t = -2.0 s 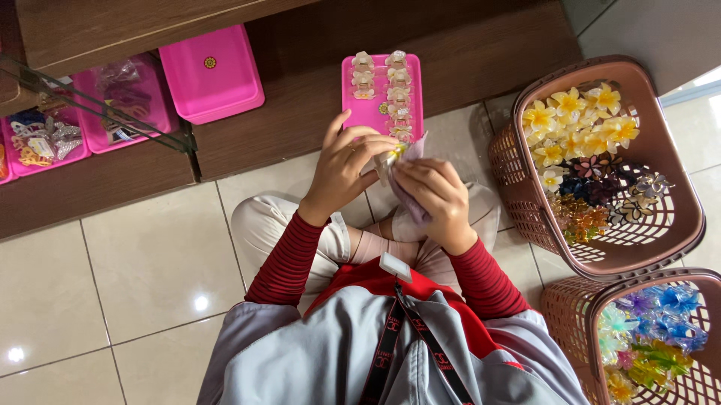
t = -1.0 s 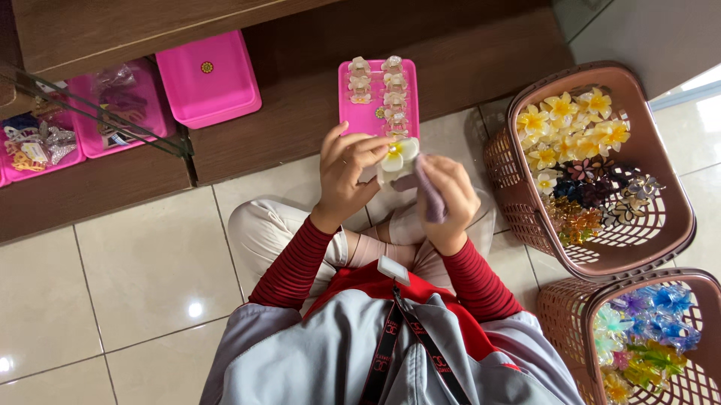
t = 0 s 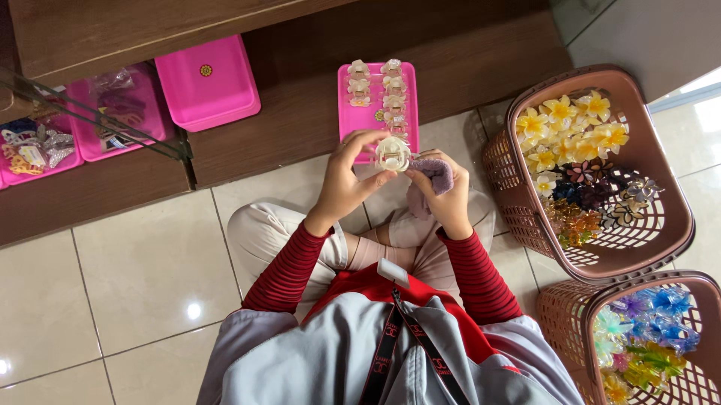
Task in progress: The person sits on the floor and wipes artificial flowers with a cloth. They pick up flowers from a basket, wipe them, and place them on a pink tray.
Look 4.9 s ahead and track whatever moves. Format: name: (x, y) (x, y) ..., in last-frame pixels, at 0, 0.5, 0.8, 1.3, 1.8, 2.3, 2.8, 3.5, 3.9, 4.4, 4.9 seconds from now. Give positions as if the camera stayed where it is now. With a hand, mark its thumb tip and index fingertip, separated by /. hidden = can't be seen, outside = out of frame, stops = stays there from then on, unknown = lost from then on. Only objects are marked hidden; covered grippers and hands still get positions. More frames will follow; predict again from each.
purple cloth: (431, 180) (434, 168) (456, 168) (454, 164) (462, 168) (642, 183) (562, 185) (629, 184) (552, 190) (439, 179) (429, 163)
white flower hair clip: (391, 155) (360, 122) (361, 106) stops
white flower hair clip: (545, 183) (545, 183) (545, 183) (545, 183) (545, 183) (545, 183) (562, 177) (595, 165) (527, 154) (400, 157) (366, 168)
left hand: (397, 175)/(386, 132) (362, 131)/(359, 104) (362, 116)/(362, 94) (358, 122)/(360, 98) (357, 124)/(355, 98) (527, 144)/(545, 128) (541, 177)/(545, 181) (573, 161)/(579, 156) (500, 156)/(501, 150) (391, 169)/(385, 139) (370, 174)/(367, 145)
right hand: (406, 171)/(414, 169) (414, 157)/(419, 152) (442, 155)/(449, 150) (438, 152)/(446, 147) (441, 157)/(451, 150) (625, 173)/(629, 169) (551, 189)/(552, 191) (603, 172)/(614, 165) (525, 182)/(536, 166) (413, 176)/(419, 174) (420, 153)/(428, 145)

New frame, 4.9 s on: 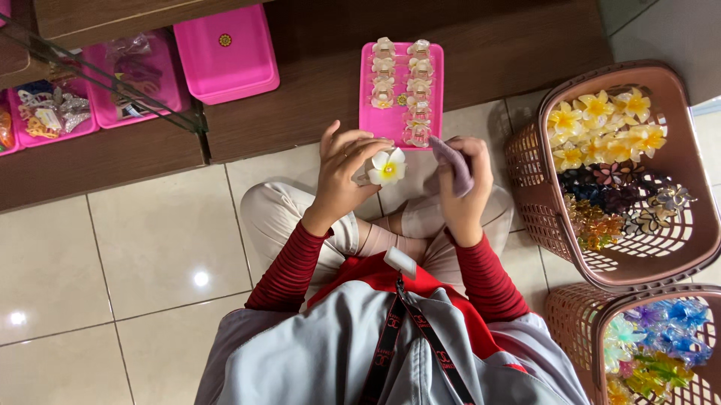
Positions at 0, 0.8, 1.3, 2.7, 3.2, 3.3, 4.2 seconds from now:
purple cloth: (453, 166) (429, 167) (430, 164) (418, 179) (418, 180) (409, 179) (437, 174)
white flower hair clip: (386, 168) (382, 178) (383, 179) (389, 162) (390, 160) (391, 156) (389, 152)
left hand: (389, 173)/(389, 144) (388, 187)/(385, 157) (395, 193)/(390, 159) (398, 162)/(394, 140) (397, 159)/(398, 138) (399, 155)/(398, 135) (399, 163)/(393, 130)
right hand: (445, 156)/(454, 148) (419, 153)/(412, 150) (424, 143)/(419, 145) (418, 164)/(413, 150) (413, 166)/(409, 158) (405, 163)/(401, 153) (441, 156)/(429, 148)

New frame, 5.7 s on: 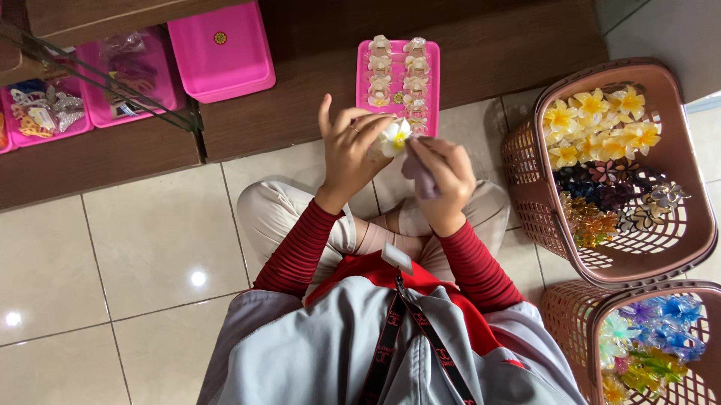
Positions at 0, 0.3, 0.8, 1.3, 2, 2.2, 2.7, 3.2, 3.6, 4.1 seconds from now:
purple cloth: (419, 172) (406, 185) (402, 201) (395, 195) (427, 162) (419, 174) (419, 157) (443, 155) (409, 179) (448, 155)
white flower hair clip: (394, 137) (404, 141) (387, 136) (381, 137) (388, 133) (392, 133) (396, 130) (401, 130) (404, 123) (406, 135)
left hand: (394, 144)/(394, 118) (398, 149)/(401, 127) (393, 144)/(382, 116) (389, 145)/(376, 116) (401, 149)/(386, 119) (399, 151)/(390, 123) (400, 144)/(395, 120) (393, 153)/(393, 121) (402, 158)/(389, 119) (397, 169)/(394, 123)
right hand: (419, 151)/(413, 144) (393, 164)/(384, 162) (393, 181)/(385, 174) (387, 178)/(378, 173) (416, 153)/(416, 149) (408, 162)/(403, 160) (411, 158)/(404, 152) (450, 136)/(445, 132) (399, 159)/(399, 151) (449, 138)/(449, 121)

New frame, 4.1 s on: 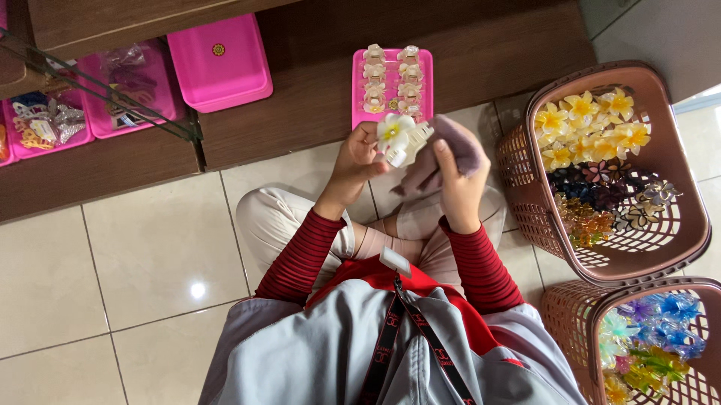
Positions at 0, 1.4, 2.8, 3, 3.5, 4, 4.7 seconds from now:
purple cloth: (440, 155) (430, 163) (418, 166) (412, 173) (424, 155) (415, 174) (395, 186)
white flower hair clip: (400, 137) (390, 139) (384, 142) (381, 142) (384, 163) (387, 162) (386, 151)
left hand: (392, 171)/(388, 126) (397, 151)/(388, 124) (389, 155)/(379, 126) (385, 155)/(373, 125) (389, 173)/(384, 145) (392, 168)/(388, 143) (394, 154)/(391, 140)
right hand: (441, 138)/(440, 123) (422, 155)/(422, 151) (408, 161)/(407, 152) (400, 162)/(398, 159) (428, 168)/(416, 147) (405, 153)/(401, 151) (385, 169)/(383, 164)

